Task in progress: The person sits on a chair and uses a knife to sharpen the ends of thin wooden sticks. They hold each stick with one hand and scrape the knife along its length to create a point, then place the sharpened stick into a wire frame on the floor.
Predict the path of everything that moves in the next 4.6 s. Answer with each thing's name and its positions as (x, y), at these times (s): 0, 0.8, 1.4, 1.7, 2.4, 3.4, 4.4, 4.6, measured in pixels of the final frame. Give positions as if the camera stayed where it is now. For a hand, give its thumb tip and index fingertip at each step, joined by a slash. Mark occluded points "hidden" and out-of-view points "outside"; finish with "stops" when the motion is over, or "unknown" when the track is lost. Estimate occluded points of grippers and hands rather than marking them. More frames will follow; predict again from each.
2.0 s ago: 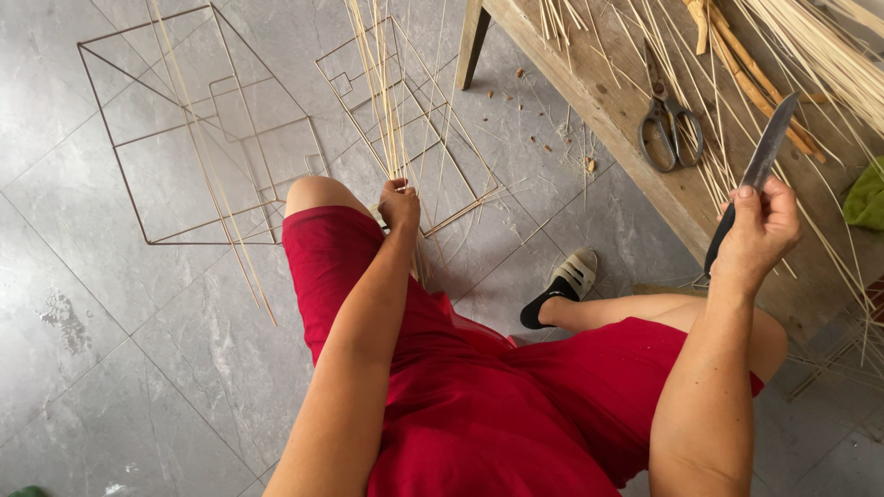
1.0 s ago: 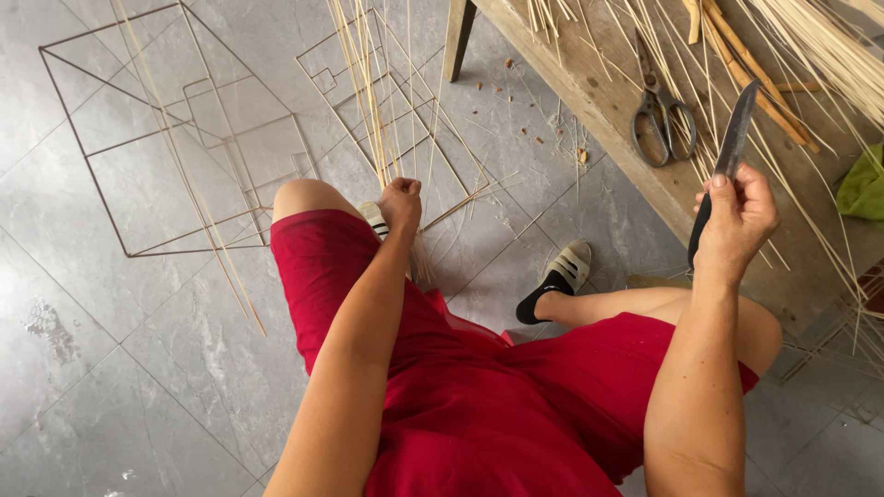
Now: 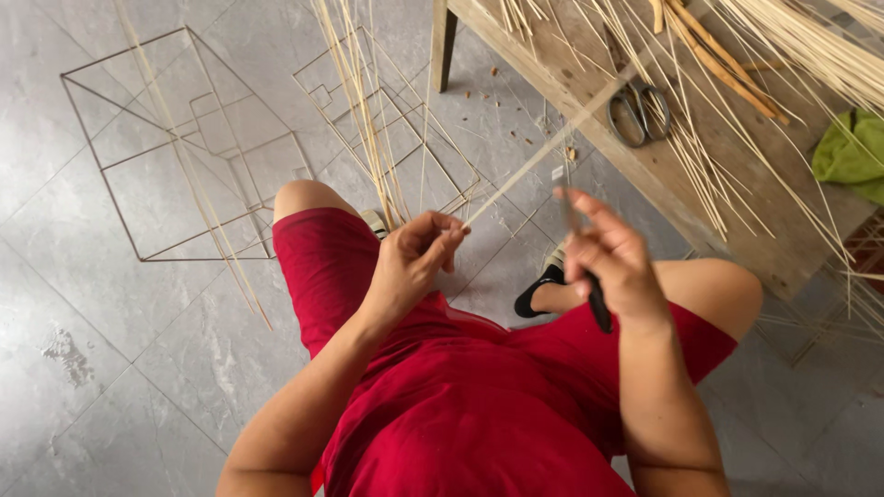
black-handled knife: (581, 251) (559, 267) (545, 268) (588, 248) (612, 201) (512, 274) (510, 272) (552, 249)
thin wooden stick: (552, 144) (581, 212) (522, 235) (471, 265) (376, 275) (536, 174) (581, 147) (533, 159)
left hand: (457, 230)/(463, 231) (397, 307)/(405, 307) (420, 296)/(430, 299) (377, 313)/(387, 312) (312, 311)/(322, 311) (461, 256)/(475, 248) (472, 237)/(478, 236) (467, 247)/(473, 247)
right hand: (577, 240)/(572, 194) (547, 263)/(542, 224) (533, 265)/(528, 225) (576, 240)/(567, 207) (605, 177)/(599, 154) (497, 271)/(498, 207) (498, 270)/(503, 220) (542, 232)/(555, 187)

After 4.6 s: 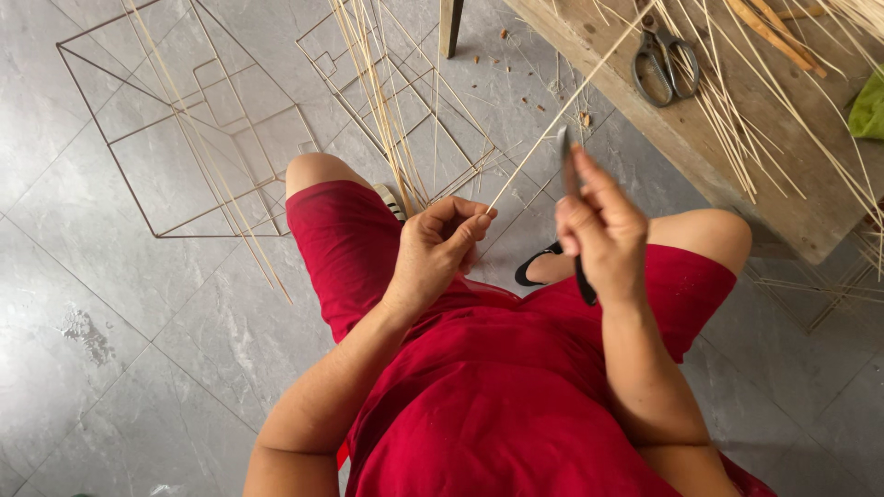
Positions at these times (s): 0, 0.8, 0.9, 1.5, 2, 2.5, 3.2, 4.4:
black-handled knife: (576, 217) (530, 255) (523, 249) (534, 236) (583, 204) (613, 184) (648, 173) (562, 227)
thin wooden stick: (555, 121) (564, 115) (579, 128) (538, 163) (503, 201) (439, 241) (395, 237) (491, 186)
left hand: (487, 217)/(492, 218) (464, 222)/(469, 220) (469, 225)/(471, 222) (445, 252)/(449, 247) (414, 274)/(419, 268) (374, 288)/(380, 284) (323, 288)/(332, 284) (505, 191)/(508, 181)
right hand: (565, 199)/(581, 151) (518, 239)/(505, 192) (506, 238)/(494, 199) (515, 221)/(506, 189) (568, 184)/(560, 152) (604, 157)/(599, 128) (641, 138)/(638, 106) (559, 199)/(544, 158)

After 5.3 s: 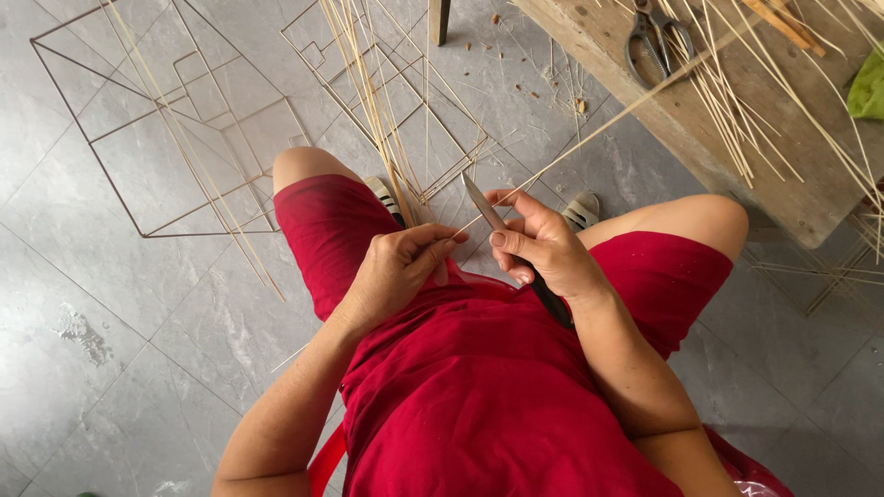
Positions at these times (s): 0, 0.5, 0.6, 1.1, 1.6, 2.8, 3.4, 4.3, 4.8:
black-handled knife: (514, 248) (532, 229) (540, 224) (581, 199) (525, 241) (586, 194) (619, 172) (518, 240) (534, 227)
thin wooden stick: (532, 179) (505, 194) (501, 197) (466, 225) (475, 220) (437, 237) (407, 224) (518, 165) (504, 188)
left hand: (449, 240)/(463, 238) (431, 255)/(443, 254) (426, 258)/(439, 255) (395, 276)/(408, 267) (397, 276)/(411, 268) (402, 265)/(413, 255) (374, 260)/(383, 249) (457, 236)/(469, 227) (448, 247)/(460, 237)
right hand: (494, 235)/(482, 203) (516, 213)/(507, 188) (521, 206)/(512, 180) (567, 175)/(556, 156) (510, 224)/(496, 194) (572, 169)/(561, 146) (616, 134)/(622, 92) (498, 229)/(483, 190) (514, 214)/(502, 182)

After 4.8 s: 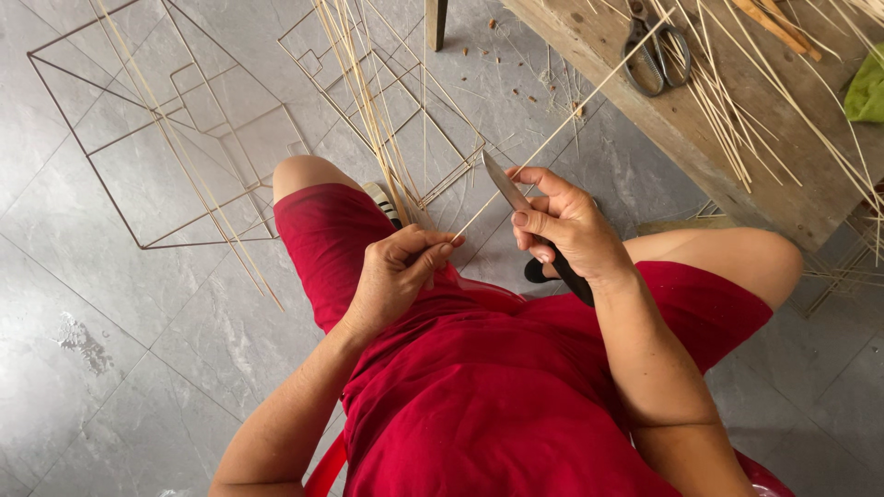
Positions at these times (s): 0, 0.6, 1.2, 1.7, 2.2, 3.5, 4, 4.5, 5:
black-handled knife: (535, 226) (562, 204) (583, 186) (623, 162) (643, 160) (522, 211) (538, 194) (547, 193) (609, 156)
thin wooden stick: (504, 188) (490, 207) (467, 224) (453, 237) (413, 208) (533, 115) (535, 122) (557, 135) (526, 173)
left hand: (448, 247)/(460, 237) (433, 261)/(445, 252) (415, 270)/(426, 257) (407, 275)/(417, 261) (367, 264)/(377, 254) (471, 201)/(472, 199) (474, 207)/(475, 205) (480, 210)/(479, 208) (445, 237)/(447, 236)
right hand: (514, 214)/(501, 181) (544, 189)/(540, 161) (567, 167)/(559, 140) (609, 138)/(602, 113) (634, 126)/(633, 93) (501, 201)/(487, 166) (517, 182)/(508, 151) (526, 181)/(518, 162) (595, 130)/(591, 114)

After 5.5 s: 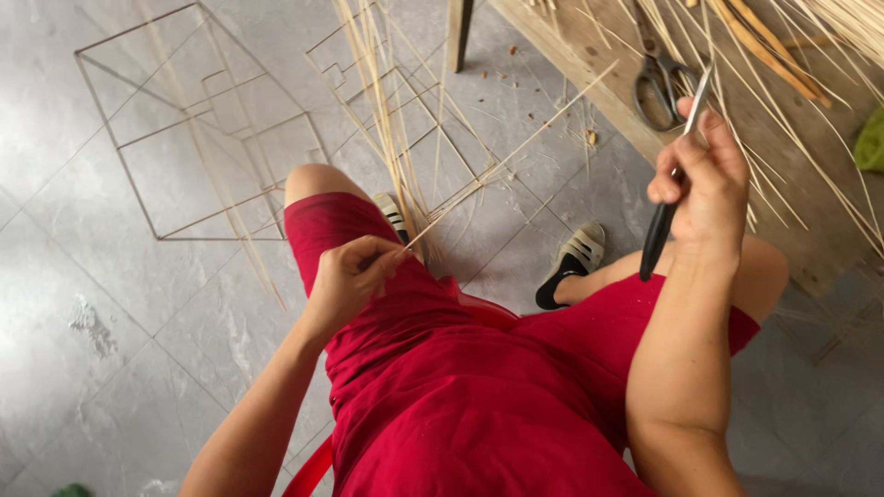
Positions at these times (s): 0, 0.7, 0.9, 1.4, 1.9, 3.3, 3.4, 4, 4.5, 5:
black-handled knife: (678, 168) (588, 195) (575, 197) (560, 194) (541, 189) (522, 221) (529, 218) (545, 209) (575, 185) (628, 166)
thin wooden stick: (463, 195) (146, 157) (157, 145) (172, 123) (172, 123) hidden hidden hidden hidden hidden
thin wooden stick: hidden hidden hidden hidden hidden (505, 154) (511, 157) (511, 175) (503, 184) (477, 207)
left hand: (400, 253)/(407, 251) (237, 145)/(250, 135) (182, 136)/(186, 131) (213, 117)/(183, 97) (443, 177)/(441, 155) (464, 222)/(469, 229) (462, 226)/(466, 233) (464, 229)/(474, 234) (425, 251)/(436, 251) (378, 277)/(389, 273)
right hand: (681, 133)/(675, 109) (578, 171)/(566, 139) (564, 175)/(550, 152) (546, 168)/(530, 147) (519, 163)/(507, 143) (501, 206)/(483, 178) (509, 202)/(490, 175) (523, 193)/(512, 170) (557, 165)/(548, 140) (616, 139)/(610, 113)

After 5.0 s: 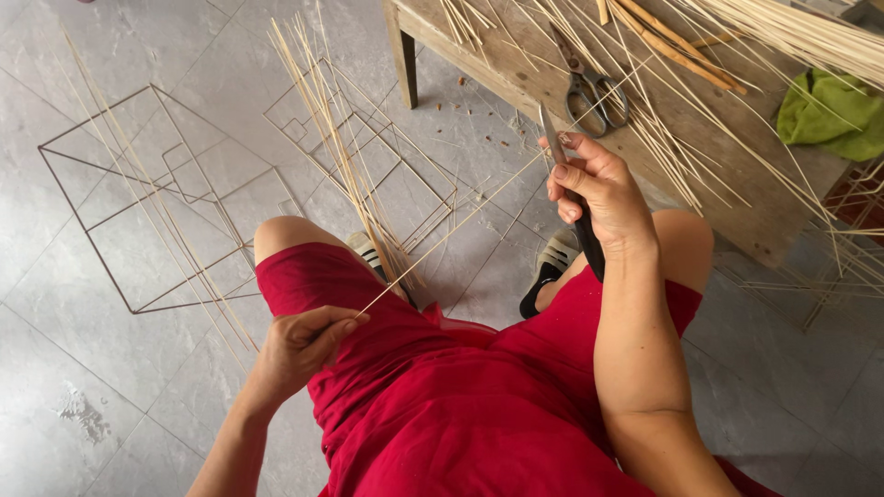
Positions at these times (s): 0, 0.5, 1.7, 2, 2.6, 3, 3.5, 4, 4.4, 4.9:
black-handled knife: (570, 189) (610, 183) (523, 243) (525, 217) (548, 210) (526, 226) (521, 229) (519, 231) stops
thin wooden stick: (439, 243) (402, 269) (397, 131) (512, 157) (444, 223) (494, 163) (467, 125) (465, 118) (467, 114) (478, 116)
left hand: (352, 323)/(364, 317) (297, 343)/(310, 334) (388, 135)/(392, 133) (468, 172)/(467, 167) (443, 223)/(437, 201) (447, 230)/(449, 224) (429, 221)/(436, 222) (432, 216)/(441, 219) stops
right hand: (554, 167)/(546, 144) (600, 155)/(593, 134) (509, 234)/(487, 195) (511, 194)/(499, 157) (542, 179)/(527, 152) (509, 202)/(493, 176) (505, 208)/(488, 171) (501, 214)/(482, 179) (502, 211)/(489, 162) (497, 221)/(480, 172)

